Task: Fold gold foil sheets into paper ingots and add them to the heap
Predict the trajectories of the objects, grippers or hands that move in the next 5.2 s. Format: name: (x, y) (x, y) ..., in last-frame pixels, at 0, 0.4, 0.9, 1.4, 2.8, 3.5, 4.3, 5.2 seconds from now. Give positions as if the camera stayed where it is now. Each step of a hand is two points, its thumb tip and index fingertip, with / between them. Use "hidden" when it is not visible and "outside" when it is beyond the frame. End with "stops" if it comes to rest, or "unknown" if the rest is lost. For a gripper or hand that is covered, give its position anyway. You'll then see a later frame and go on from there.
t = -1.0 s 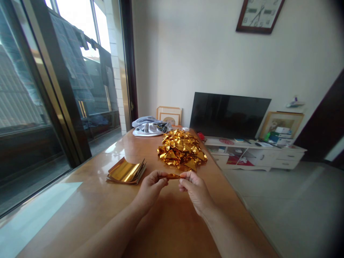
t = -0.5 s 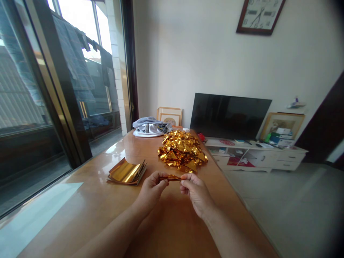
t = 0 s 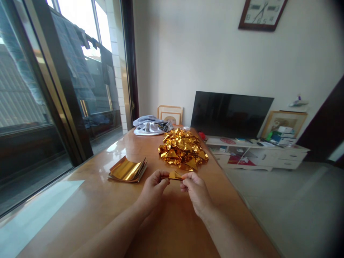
right hand: (184, 180)/(183, 179) (182, 181)/(182, 179) (182, 179)/(181, 174) (180, 178)/(178, 174) (180, 180)/(177, 174) (180, 180)/(178, 176) (179, 181)/(179, 181) (183, 178)/(182, 179)

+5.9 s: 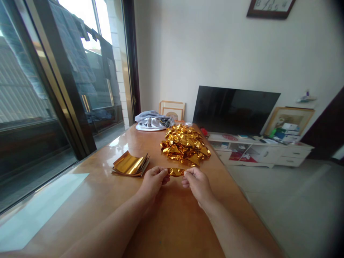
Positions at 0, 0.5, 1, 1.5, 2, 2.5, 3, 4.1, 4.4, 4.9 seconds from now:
left hand: (170, 170)/(169, 174) (165, 170)/(165, 173) (166, 171)/(166, 173) (170, 170)/(168, 176) (170, 171)/(169, 170) (170, 173)/(173, 166) (170, 175)/(173, 168) (170, 174)/(168, 175) (168, 167)/(167, 174) (176, 173)/(178, 165)
right hand: (185, 172)/(185, 174) (188, 168)/(187, 174) (178, 177)/(179, 171) (179, 177)/(179, 173) (182, 173)/(180, 173) (183, 172)/(181, 166) (183, 174)/(180, 170) (186, 173)/(185, 180) (187, 171)/(188, 180) (190, 170)/(188, 176)

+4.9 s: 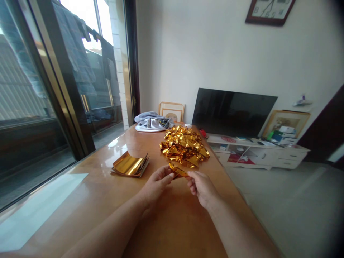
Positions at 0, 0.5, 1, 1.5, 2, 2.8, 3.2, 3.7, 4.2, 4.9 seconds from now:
gold foil paper ingot: (178, 171) (176, 171) (175, 171) (173, 172) (172, 172) (173, 173) (170, 174) stops
left hand: (176, 174)/(178, 166) (177, 178)/(177, 172) (178, 178)/(176, 175) (177, 176)/(175, 175) (175, 178)/(176, 174) (168, 172)/(173, 172) (165, 166)/(172, 172) (164, 167)/(170, 169) (166, 167)/(171, 171) (165, 166)/(172, 176)
right hand: (189, 172)/(187, 177) (187, 172)/(187, 178) (183, 179)/(182, 176) (181, 180)/(180, 178) (183, 179)/(181, 177) (180, 181)/(177, 176) (178, 184)/(174, 179) (176, 182)/(174, 190) (176, 182)/(174, 190) (179, 176)/(177, 179)

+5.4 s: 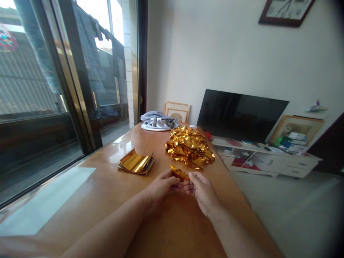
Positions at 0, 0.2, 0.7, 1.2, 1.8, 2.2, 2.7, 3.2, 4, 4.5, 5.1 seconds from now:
gold foil paper ingot: (180, 174) (180, 174) (180, 172) (178, 170) (177, 171) (176, 171) (175, 173) (174, 172) (186, 158) (188, 152) hidden
left hand: (181, 180)/(184, 176) (182, 179)/(184, 175) (173, 166)/(179, 168) (172, 168)/(178, 163) (172, 168)/(177, 163) (172, 167)/(177, 163) (165, 160)/(176, 164) (161, 157)/(173, 161) (147, 149)/(152, 153) (138, 149)/(140, 151) (134, 150)/(135, 150)
right hand: (191, 173)/(187, 179) (191, 173)/(187, 178) (190, 172)/(188, 174) (186, 173)/(189, 171) (186, 173)/(184, 176) (186, 174)/(182, 175) (187, 175)/(184, 180) (187, 174)/(185, 180) (193, 156)/(193, 162) (190, 147)/(191, 152) (191, 154)/(194, 161)

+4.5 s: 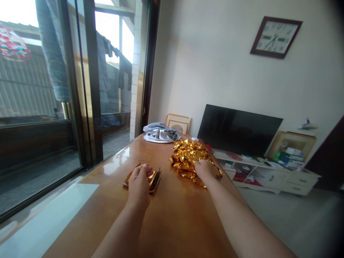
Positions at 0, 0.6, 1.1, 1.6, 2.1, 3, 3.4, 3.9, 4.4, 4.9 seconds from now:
gold foil sheet with white back: hidden hidden hidden (144, 176) (143, 174) (154, 167) (188, 181) (194, 206) (196, 206) (198, 207)
left hand: (148, 165)/(148, 166) (143, 165)/(143, 165) (148, 170)/(147, 171) (150, 184)/(148, 190) (147, 184)/(146, 186) (156, 173)/(153, 175) (182, 185)/(178, 186) (183, 189)/(179, 188) (201, 240)/(195, 218) (191, 225)/(194, 231)
right hand: (198, 163)/(198, 168) (200, 170)/(203, 178) (203, 199)/(211, 210) (205, 200)/(212, 210) (205, 201)/(212, 210) (206, 199)/(210, 208) (207, 197)/(207, 178) (204, 202)/(200, 189) (205, 206)/(203, 200) (207, 206)/(207, 210)

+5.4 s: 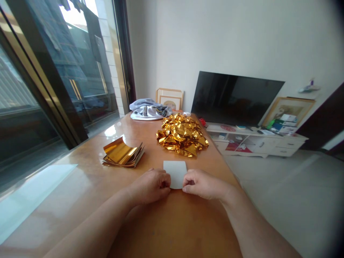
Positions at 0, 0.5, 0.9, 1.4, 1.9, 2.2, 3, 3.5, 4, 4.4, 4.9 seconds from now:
left hand: (166, 190)/(167, 192) (167, 185)/(165, 190) (168, 180)/(164, 189) (168, 184)/(162, 189) stops
right hand: (186, 191)/(187, 193) (186, 186)/(190, 189) (186, 186)/(190, 188) (186, 186)/(191, 187) (186, 187)/(191, 187) (186, 187)/(191, 187) (186, 188)/(190, 187) (187, 188)/(193, 187) (190, 185)/(186, 187) (195, 197)/(191, 196) (185, 188)/(186, 186)

